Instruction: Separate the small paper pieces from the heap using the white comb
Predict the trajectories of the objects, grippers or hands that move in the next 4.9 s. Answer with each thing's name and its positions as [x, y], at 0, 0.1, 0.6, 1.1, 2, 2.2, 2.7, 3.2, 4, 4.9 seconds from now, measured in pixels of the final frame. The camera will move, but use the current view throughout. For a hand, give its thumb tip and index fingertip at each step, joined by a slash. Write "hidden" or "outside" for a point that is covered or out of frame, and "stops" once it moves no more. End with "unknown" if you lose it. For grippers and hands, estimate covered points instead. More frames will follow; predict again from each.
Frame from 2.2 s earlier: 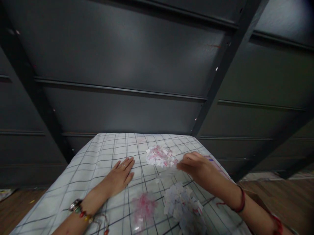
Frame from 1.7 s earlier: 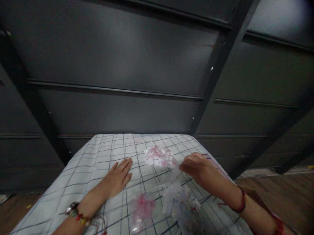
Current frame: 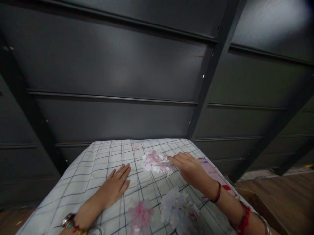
white comb: [166, 161] [161, 162] [156, 163] [159, 165] [166, 167] [165, 169] stops
right hand: [180, 162]/[168, 160] [172, 160]/[164, 157] [165, 161]/[157, 161] [169, 165]/[162, 165] [178, 162]/[168, 163] [176, 163]/[167, 164] [175, 165]/[165, 168] [176, 163]/[167, 164] [175, 165]/[166, 168] [173, 166]/[165, 169]

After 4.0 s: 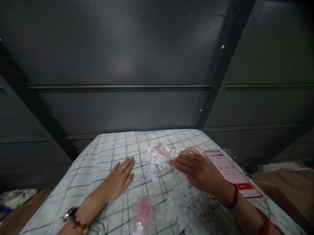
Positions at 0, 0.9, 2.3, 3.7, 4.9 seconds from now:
white comb: [167, 168] [167, 169] [166, 166] [167, 162] [169, 160]
right hand: [182, 163]/[170, 165] [179, 165]/[170, 167] [180, 162]/[169, 164] [183, 160]/[170, 159] [186, 161]/[172, 162]

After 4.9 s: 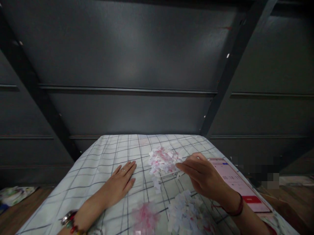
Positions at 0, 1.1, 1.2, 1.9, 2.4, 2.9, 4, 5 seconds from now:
white comb: [173, 165] [170, 169] [173, 169] [170, 169] [170, 167] [170, 171] [172, 173] [170, 169]
right hand: [191, 168]/[176, 168] [187, 171]/[174, 171] [189, 170]/[176, 170] [184, 169]/[172, 168] [186, 167]/[172, 167] [186, 170]/[172, 170] [190, 171]/[176, 168] [188, 170]/[173, 169]

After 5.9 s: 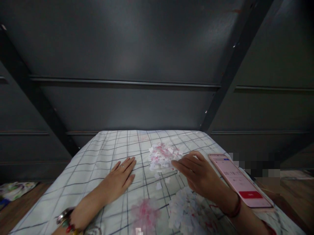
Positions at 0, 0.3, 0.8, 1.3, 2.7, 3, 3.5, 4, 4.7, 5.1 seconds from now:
white comb: [169, 165] [169, 165] [168, 170] [167, 177] [182, 181] [188, 187] [190, 183] [190, 170] [196, 165] [201, 161]
right hand: [187, 166]/[172, 165] [181, 171]/[172, 169] [178, 175]/[170, 174] [189, 173]/[174, 178] [196, 173]/[184, 173] [199, 176]/[188, 178] [198, 172]/[188, 172] [203, 162]/[194, 164] [208, 159]/[199, 159] [211, 157]/[203, 159]

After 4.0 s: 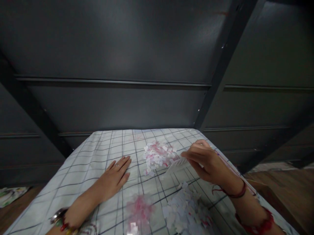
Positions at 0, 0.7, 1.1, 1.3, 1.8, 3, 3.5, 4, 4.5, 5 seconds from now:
white comb: [179, 165] [185, 160] [190, 156] [191, 160] [199, 155] [171, 163] [168, 172] [167, 174] [174, 177] [177, 174]
left hand: [128, 174]/[132, 161] [128, 173]/[133, 160] [129, 172]/[135, 159] [132, 174]/[142, 165] [141, 181]/[151, 166] [138, 179]/[144, 165] stops
right hand: [191, 158]/[182, 159] [195, 154]/[188, 155] [198, 152]/[192, 154] [200, 152]/[194, 155] [208, 148]/[202, 152] [183, 161]/[174, 162] [182, 167]/[174, 170] [181, 169]/[171, 171] [187, 172]/[178, 172] [191, 168]/[184, 170]

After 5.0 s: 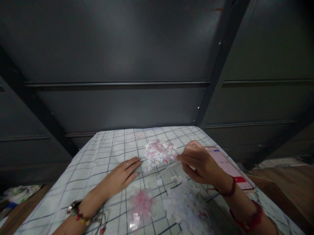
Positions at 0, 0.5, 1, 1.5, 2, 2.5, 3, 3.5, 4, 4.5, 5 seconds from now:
white comb: [173, 168] [182, 167] [179, 162] [175, 162] [168, 168] [160, 172] [158, 176] [158, 174] [158, 169] [159, 161] [161, 164]
right hand: [185, 162]/[179, 164] [193, 156]/[189, 160] [188, 155]/[186, 161] [185, 156]/[184, 163] [178, 163]/[173, 166] [171, 167]/[164, 167] [169, 172]/[162, 172] [168, 173]/[161, 172] [170, 170]/[162, 170] [169, 161]/[161, 159] [171, 161]/[163, 161]

